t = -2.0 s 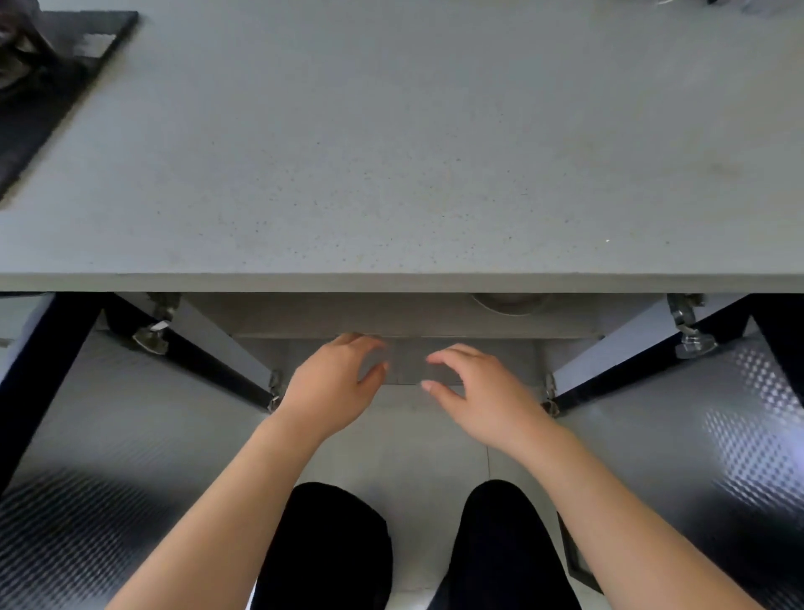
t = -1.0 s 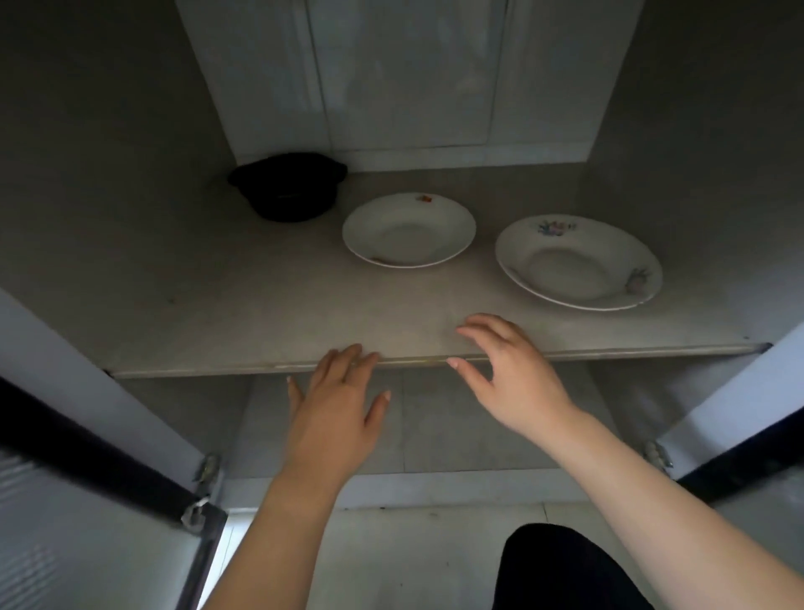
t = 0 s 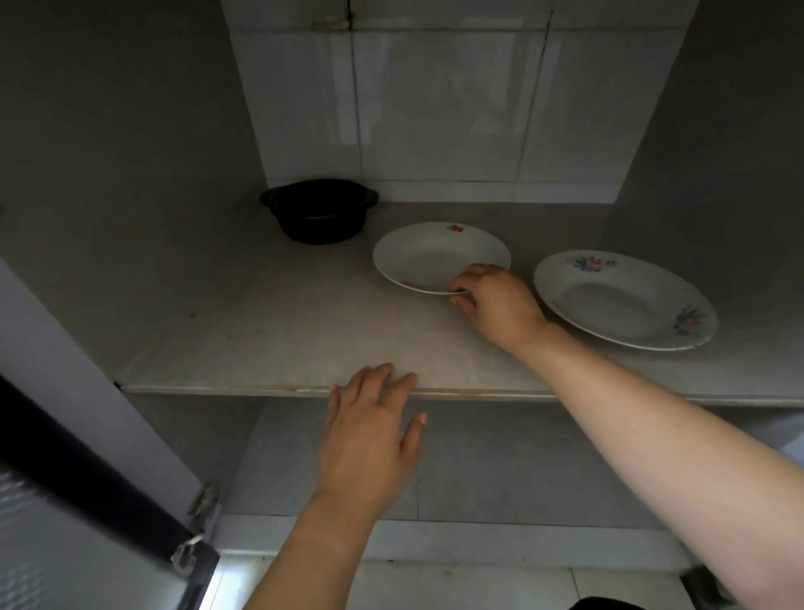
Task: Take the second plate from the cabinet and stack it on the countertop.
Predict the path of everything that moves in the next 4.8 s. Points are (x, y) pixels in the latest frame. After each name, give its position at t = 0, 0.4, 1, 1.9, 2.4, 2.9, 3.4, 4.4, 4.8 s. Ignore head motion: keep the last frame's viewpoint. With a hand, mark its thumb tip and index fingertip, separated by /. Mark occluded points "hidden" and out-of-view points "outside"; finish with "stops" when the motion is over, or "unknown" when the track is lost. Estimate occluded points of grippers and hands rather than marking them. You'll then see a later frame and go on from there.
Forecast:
white plate with orange fruit pattern: (441, 258) (447, 271) (461, 328) (460, 354) (457, 361) (428, 386) (312, 427) (88, 550) hidden
left hand: (419, 414)/(411, 378) (420, 410)/(411, 373) (384, 351)/(372, 328) (406, 394)/(381, 328) (395, 379)/(376, 332) (359, 417)/(354, 364) (233, 484)/(189, 420) outside unknown
right hand: (457, 295)/(455, 287) (469, 314)/(466, 313) (499, 394)/(495, 382) (521, 372)/(534, 322) (523, 361)/(532, 323) (494, 380)/(500, 338) (384, 403)/(389, 354) (244, 507)/(249, 404) unknown

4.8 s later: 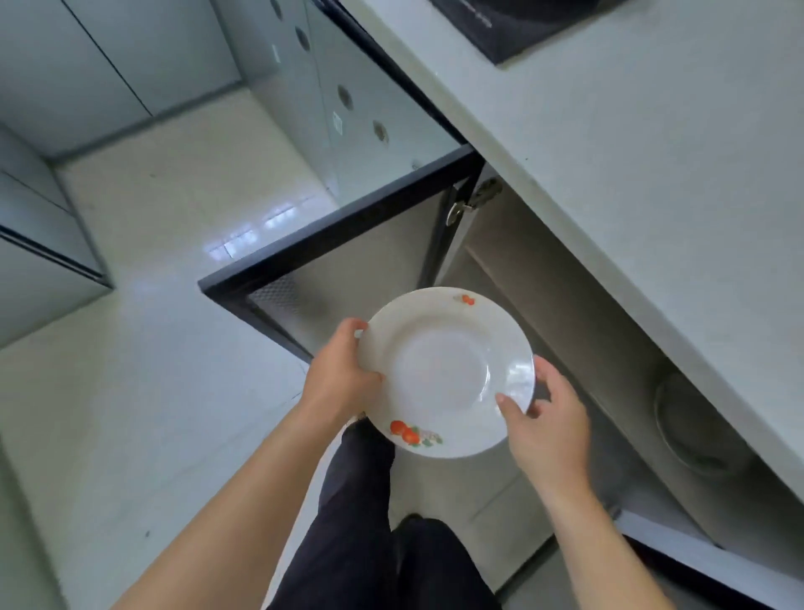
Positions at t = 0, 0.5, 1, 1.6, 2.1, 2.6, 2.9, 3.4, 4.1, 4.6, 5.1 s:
white plate with orange fruit pattern: (446, 372) (392, 576) outside hidden outside outside outside outside outside outside outside
left hand: (377, 373)/(370, 324) outside/(102, 485) outside unknown
right hand: (498, 397)/(521, 351) outside/(650, 486) outside unknown

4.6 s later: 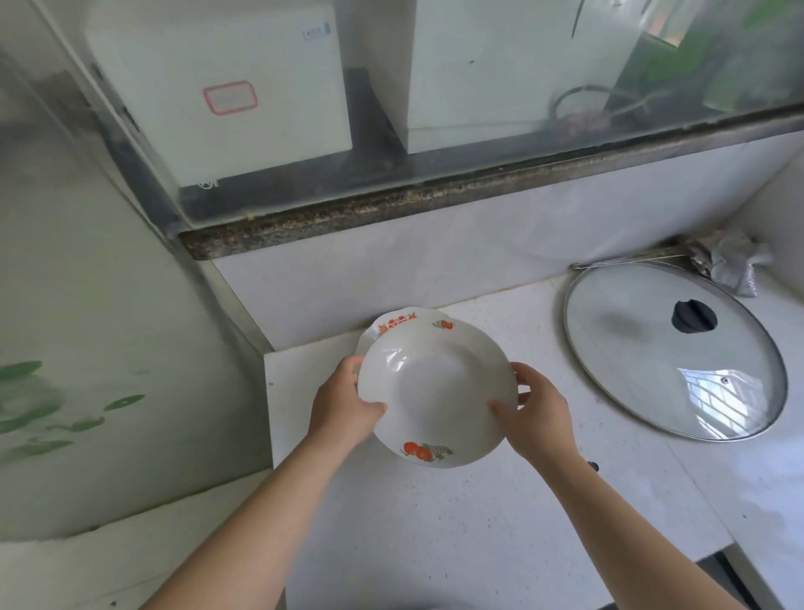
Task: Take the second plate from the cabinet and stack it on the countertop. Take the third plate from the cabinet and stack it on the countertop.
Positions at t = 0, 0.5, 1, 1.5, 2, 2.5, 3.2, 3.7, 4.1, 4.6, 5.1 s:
white plate with orange fruit pattern: (437, 391) (428, 371) (424, 367) (421, 369) (421, 367) (421, 364) (418, 370) (418, 370) hidden hidden hidden
left hand: (384, 404)/(373, 361) (382, 385)/(373, 350) (378, 379)/(369, 344) (374, 383)/(361, 345) (373, 380)/(361, 344) (383, 379)/(358, 339) (351, 389)/(333, 350) outside outside unknown
right hand: (498, 405)/(494, 372) (479, 377)/(480, 349) (472, 375)/(474, 347) (471, 375)/(476, 346) (468, 373)/(476, 344) (463, 371)/(479, 339) (429, 399)/(440, 354) outside/(28, 543) outside unknown

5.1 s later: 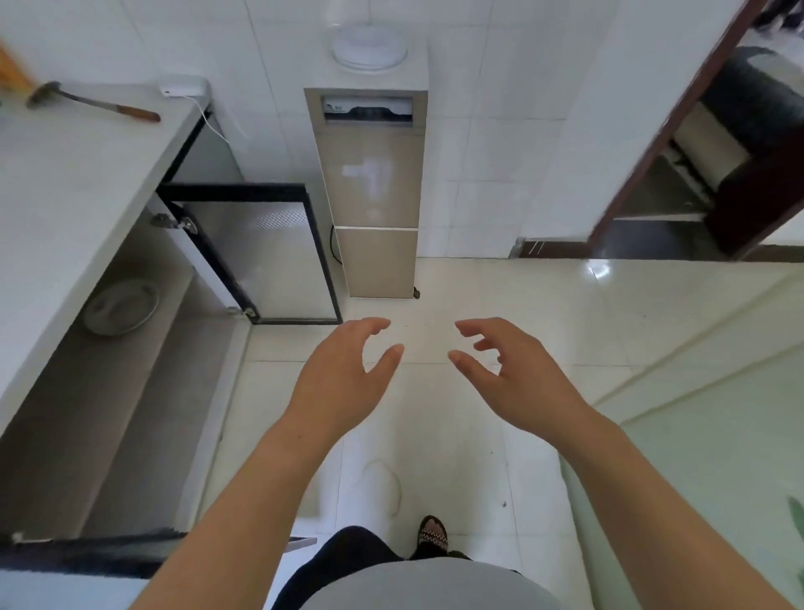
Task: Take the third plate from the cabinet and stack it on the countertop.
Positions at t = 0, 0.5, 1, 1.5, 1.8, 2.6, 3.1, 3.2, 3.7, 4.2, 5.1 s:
white plate with blue and pink flowers: (121, 307) (121, 307) (121, 307) (121, 307) (121, 307) (121, 307) (121, 307) (121, 307) (127, 306) (137, 306) (147, 310)
left hand: (399, 339)/(390, 313) (265, 211)/(259, 198) (171, 152)/(164, 143) (114, 139)/(101, 138) (111, 167)/(93, 172) (164, 284)/(150, 285) (162, 315)/(149, 316) (161, 320)/(148, 320) (147, 324)/(128, 326) (145, 322)/(125, 326) (149, 331)/(137, 328)
right hand: (450, 350)/(450, 321) (300, 210)/(306, 197) (199, 145)/(206, 135) (144, 124)/(139, 121) (126, 147)/(118, 149) (167, 267)/(161, 264) (171, 296)/(163, 293) (166, 296)/(159, 293) (159, 307)/(154, 305) (165, 304)/(163, 307) (171, 293)/(159, 284)

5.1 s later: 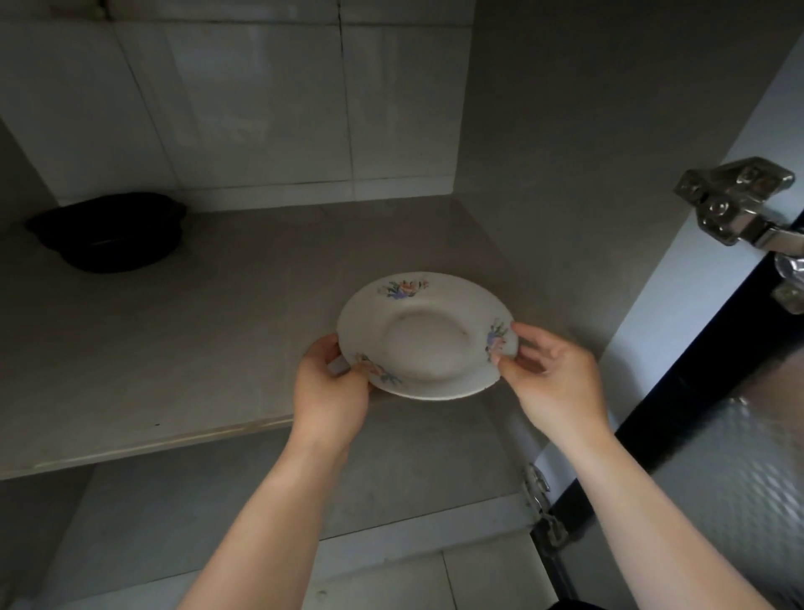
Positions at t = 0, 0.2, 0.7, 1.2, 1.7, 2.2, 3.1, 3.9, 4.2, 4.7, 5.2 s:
white plate with blue and pink flowers: (427, 336) (425, 347) (427, 366) (424, 383) (333, 411) (241, 485) hidden hidden hidden hidden hidden
left hand: (367, 369)/(365, 341) (360, 368)/(332, 330) (360, 386)/(344, 349) (349, 401)/(330, 355) (236, 458)/(223, 404) (95, 588)/(51, 509) unknown
right hand: (495, 357)/(504, 321) (495, 354)/(508, 321) (493, 368)/(506, 324) (495, 392)/(498, 351) (410, 403)/(412, 356) (342, 460)/(329, 419) unknown

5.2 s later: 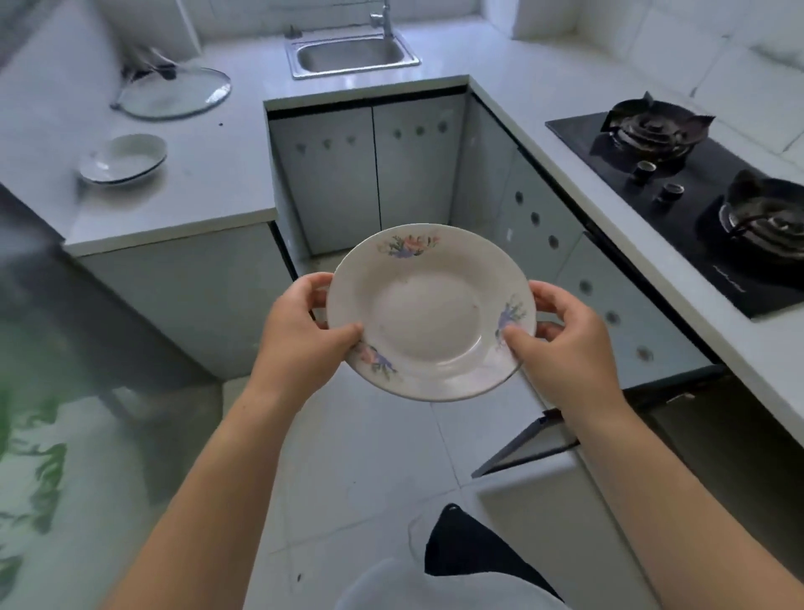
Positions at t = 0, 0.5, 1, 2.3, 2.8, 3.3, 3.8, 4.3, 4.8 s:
white plate with blue and pink flowers: (431, 312) (406, 169) (403, 98) (168, 55) (130, 74) (129, 111) (129, 134) (131, 143) (129, 146)
left hand: (361, 326)/(347, 279) (359, 180)/(347, 146) (368, 109)/(361, 75) (151, 74)/(128, 46) (128, 93)/(99, 82) (131, 126)/(107, 129) (132, 150)/(108, 157) (136, 162)/(114, 169) (133, 166)/(111, 174)
right hand: (503, 319)/(516, 284) (456, 177)/(460, 150) (445, 106)/(445, 83) (196, 50)/(182, 37) (148, 62)/(130, 54) (139, 95)/(122, 95) (140, 117)/(123, 118) (139, 122)/(122, 123) (136, 125)/(120, 127)

